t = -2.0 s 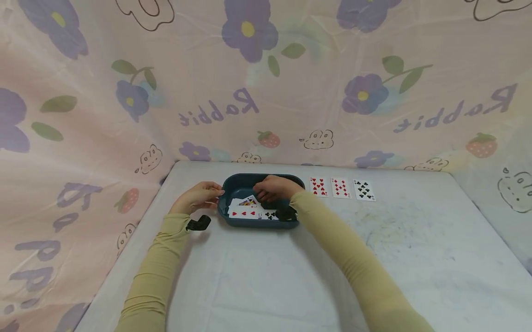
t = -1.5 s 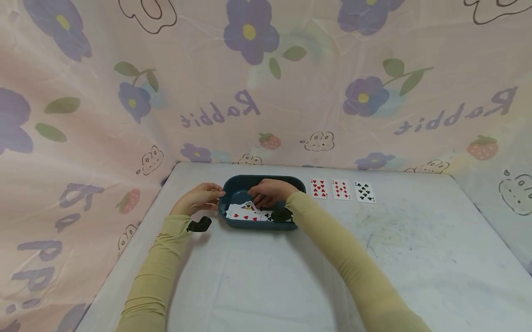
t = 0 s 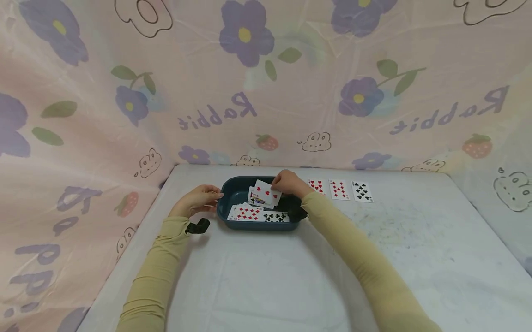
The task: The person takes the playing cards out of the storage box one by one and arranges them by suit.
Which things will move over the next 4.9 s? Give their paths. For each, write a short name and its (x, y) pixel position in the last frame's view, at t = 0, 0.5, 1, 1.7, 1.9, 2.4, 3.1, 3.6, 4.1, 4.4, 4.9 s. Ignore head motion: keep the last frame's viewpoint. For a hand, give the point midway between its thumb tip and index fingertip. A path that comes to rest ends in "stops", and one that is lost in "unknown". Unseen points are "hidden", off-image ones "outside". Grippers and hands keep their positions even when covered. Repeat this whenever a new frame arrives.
three of hearts card: (268, 193) (277, 184) (310, 187) (330, 204) (328, 212) (324, 216) stops
right hand: (274, 189) (287, 180) (321, 189) (342, 209) (340, 217) (335, 218) (333, 218) (330, 198) (289, 181) (273, 185) (269, 193)

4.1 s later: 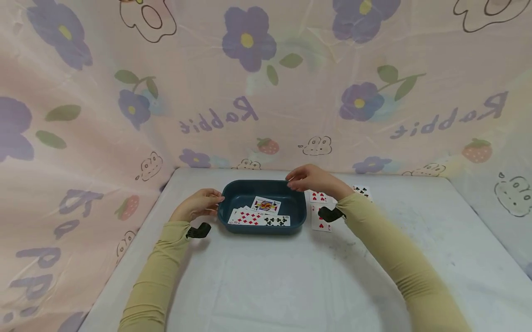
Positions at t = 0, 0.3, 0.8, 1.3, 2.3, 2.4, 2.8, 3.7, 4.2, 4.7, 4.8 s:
ten of diamonds card: (249, 219) (249, 219) (249, 219) (249, 219) (252, 220) (252, 220) (251, 219) (266, 192) (290, 182) (332, 196) (338, 201)
right hand: (290, 184) (274, 188) (270, 196) (262, 203) (255, 211) (256, 212) (259, 213) (280, 194) (304, 187) (347, 204) (351, 209)

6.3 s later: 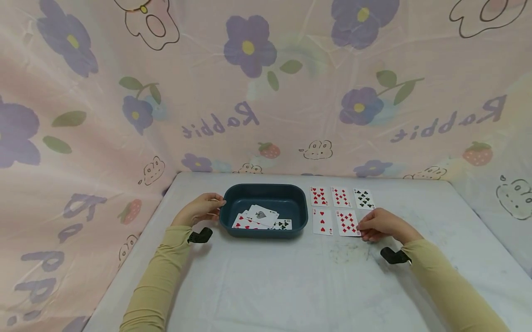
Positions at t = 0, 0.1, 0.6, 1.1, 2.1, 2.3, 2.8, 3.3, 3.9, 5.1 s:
ace of spades card: (262, 215) (262, 215) (262, 215) (262, 215) (262, 215) (262, 215) (262, 215) (260, 216) (260, 217) (271, 192)
right hand: (361, 232) (361, 232) (363, 233) (353, 213) (274, 199) (270, 203) (263, 210) (261, 214) (264, 218) (281, 192)

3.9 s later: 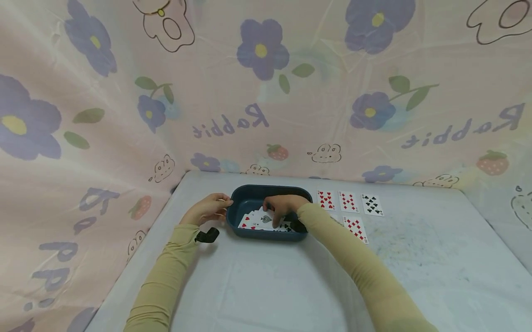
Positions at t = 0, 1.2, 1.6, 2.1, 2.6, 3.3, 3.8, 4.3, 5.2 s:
ace of spades card: (266, 219) (278, 194) (319, 186) (371, 192) (395, 202) (396, 205) stops
right hand: (271, 219) (288, 195) (329, 186) (384, 194) (410, 206) (413, 210) stops

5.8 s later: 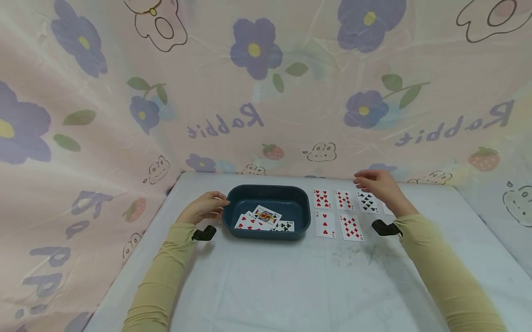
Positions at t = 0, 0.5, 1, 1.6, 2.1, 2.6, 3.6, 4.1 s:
spades face card: (266, 216) (266, 216) (266, 216) (264, 215) (265, 217) (268, 217) (279, 202) (325, 202)
right hand: (359, 177) (291, 190) (274, 211) (267, 213) (266, 215) (269, 216) (285, 191) (331, 189)

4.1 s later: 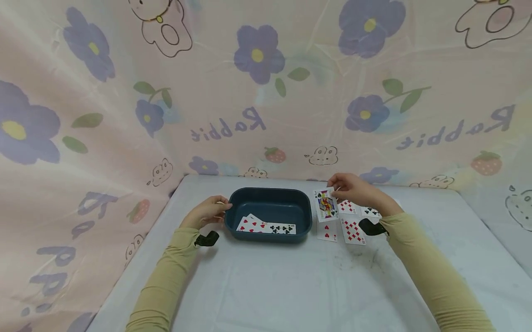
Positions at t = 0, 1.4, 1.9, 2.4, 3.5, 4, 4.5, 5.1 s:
spades face card: (327, 205) (401, 233) stops
right hand: (332, 192) (416, 227) unknown

